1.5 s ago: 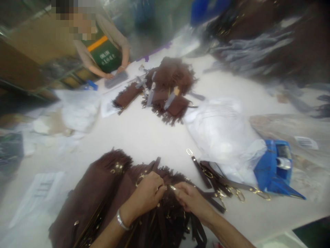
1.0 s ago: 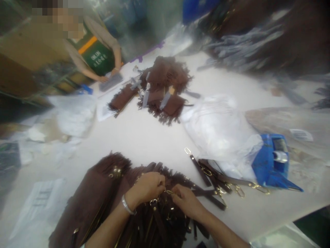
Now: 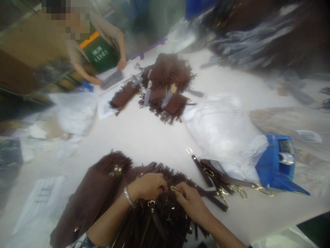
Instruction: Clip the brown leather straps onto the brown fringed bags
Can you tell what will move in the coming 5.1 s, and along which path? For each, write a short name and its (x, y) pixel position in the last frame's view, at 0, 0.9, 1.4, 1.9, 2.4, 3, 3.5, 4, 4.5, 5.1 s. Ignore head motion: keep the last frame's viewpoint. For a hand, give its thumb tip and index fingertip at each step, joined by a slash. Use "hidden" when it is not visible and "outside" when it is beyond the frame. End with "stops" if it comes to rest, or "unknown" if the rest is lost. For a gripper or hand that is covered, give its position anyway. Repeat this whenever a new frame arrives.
brown leather strap with gold clasp: (188, 211) (182, 213) (178, 207) (172, 203) (165, 203) (157, 223) (160, 224) stops
brown leather strap with gold clasp: (202, 171) (202, 171) (202, 171) (202, 171) (202, 171) (202, 171) (202, 171) (194, 188) (184, 201) (183, 205)
left hand: (162, 190)/(169, 193) (161, 193)/(164, 182) (157, 184)/(162, 189) (160, 189)/(160, 191) (158, 186)/(157, 191) (163, 194)/(161, 197) (159, 197)/(163, 200) (164, 179)/(165, 163) (162, 180)/(164, 190) (160, 181)/(160, 187)
right hand: (177, 192)/(178, 195) (175, 197)/(175, 200) (167, 190)/(168, 194) (169, 191)/(168, 193) (165, 191)/(164, 192) (155, 235)/(153, 206) (196, 163)/(195, 159) (179, 176)/(179, 180) (169, 187)/(165, 180) (173, 188)/(169, 184)

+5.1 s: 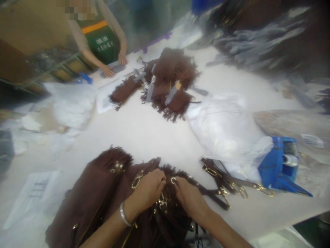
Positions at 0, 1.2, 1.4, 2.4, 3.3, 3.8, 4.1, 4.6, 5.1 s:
brown leather strap with gold clasp: (187, 203) (182, 205) (182, 205) (171, 201) (163, 224) (157, 222) (149, 221) (149, 224) (158, 216)
left hand: (165, 179)/(165, 185) (165, 189)/(165, 190) (164, 189)/(165, 189) (158, 182)/(159, 186) (163, 192)/(162, 195) (163, 189)/(159, 189) (165, 191)/(162, 194) (171, 194)/(172, 200) (161, 185)/(163, 189)
right hand: (178, 187)/(173, 182) (176, 191)/(173, 193) (176, 191)/(173, 192) (166, 191)/(169, 199) (172, 214)/(167, 202) (156, 232)/(152, 217) (150, 236)/(147, 228) (155, 238)/(148, 231) (167, 201)/(166, 198)

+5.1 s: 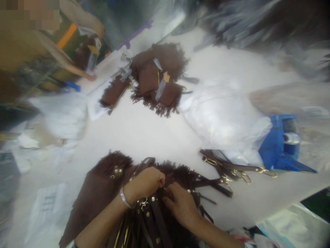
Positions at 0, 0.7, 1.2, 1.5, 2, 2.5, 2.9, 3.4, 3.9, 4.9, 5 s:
brown leather strap with gold clasp: (244, 167) (242, 167) (225, 164) (197, 157) (201, 158) (192, 187) (193, 198) (194, 197) (190, 203) (178, 207) (178, 207)
right hand: (168, 199)/(167, 196) (211, 166)/(207, 163) (215, 166)/(218, 166) (201, 164)/(199, 160) (185, 147)/(186, 145) (175, 175)/(175, 178) (170, 190)/(166, 191) (173, 191)/(165, 183) (170, 191)/(167, 191) (164, 191)/(165, 195) (164, 190)/(166, 195)

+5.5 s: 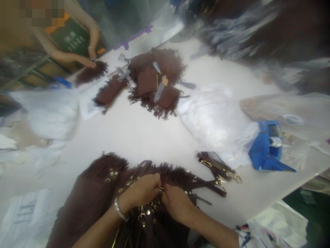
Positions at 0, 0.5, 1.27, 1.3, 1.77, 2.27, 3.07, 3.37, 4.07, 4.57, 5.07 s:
brown leather strap with gold clasp: (176, 210) (176, 209) (200, 216) (201, 215) (148, 226) (150, 241) (159, 241) stops
brown leather strap with gold clasp: (203, 184) (203, 184) (203, 184) (203, 184) (203, 184) (203, 184) (204, 184) (206, 185) (200, 185) (194, 208) (204, 207)
brown leather strap with gold clasp: (218, 190) (218, 190) (218, 190) (218, 190) (218, 190) (218, 190) (218, 191) (219, 191) (223, 202) (230, 218) (230, 218)
left hand: (155, 190)/(159, 189) (154, 187)/(159, 189) (165, 188)/(167, 196) (166, 188)/(167, 197) (167, 190)/(162, 199) (161, 205)/(162, 208) (167, 201)/(167, 203) (167, 199)/(168, 201) (162, 194)/(163, 199) (167, 201)/(168, 196) (167, 191)/(163, 198)
right hand: (164, 193)/(164, 197) (164, 193)/(163, 196) (173, 192)/(170, 193) (173, 191)/(170, 191) outside/(136, 244) outside (216, 191)/(210, 186) (228, 192)/(221, 187) (204, 172)/(204, 175) (174, 193)/(176, 195) (173, 201)/(172, 194)

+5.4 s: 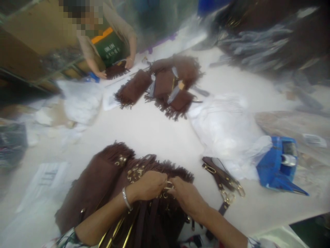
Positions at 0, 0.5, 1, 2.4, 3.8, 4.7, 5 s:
brown leather strap with gold clasp: (193, 204) (192, 205) (192, 208) (182, 202) (174, 220) (161, 231) (161, 231)
left hand: (166, 182)/(163, 186) (166, 182)/(162, 187) (165, 183)/(167, 188) (165, 189)/(163, 190) (166, 202)/(165, 201) (164, 201)/(159, 192) (160, 191)/(159, 186)
right hand: (169, 190)/(169, 184) (170, 191)/(169, 185) (173, 197)/(173, 194) (173, 198)/(170, 195) (176, 226)/(167, 215) (163, 202)/(165, 195) (168, 191)/(167, 194)

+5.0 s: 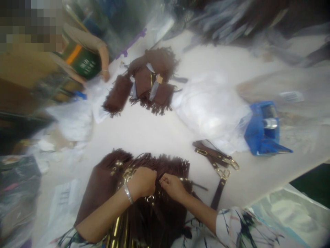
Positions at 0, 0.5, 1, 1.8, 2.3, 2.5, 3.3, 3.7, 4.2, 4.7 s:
brown leather strap with gold clasp: (211, 157) (211, 157) (210, 154) (193, 151) (191, 155) (181, 172) (177, 198) (183, 201) (182, 197) (174, 203)
left hand: (153, 184)/(153, 180) (154, 181)/(155, 183) (157, 192)/(152, 184) (155, 194)/(151, 188) (155, 191)/(151, 188) (156, 192)/(151, 187) (153, 184)/(152, 188) (154, 185)/(154, 187) (151, 184)/(152, 185) (152, 182)/(152, 183)
right hand: (163, 182)/(162, 185) (162, 186)/(161, 187) (207, 153)/(203, 151) (177, 143)/(180, 140) (169, 150)/(171, 155) (164, 165)/(164, 172) (160, 184)/(162, 184) (161, 184)/(161, 187) (161, 188)/(160, 188) (159, 188)/(160, 187)

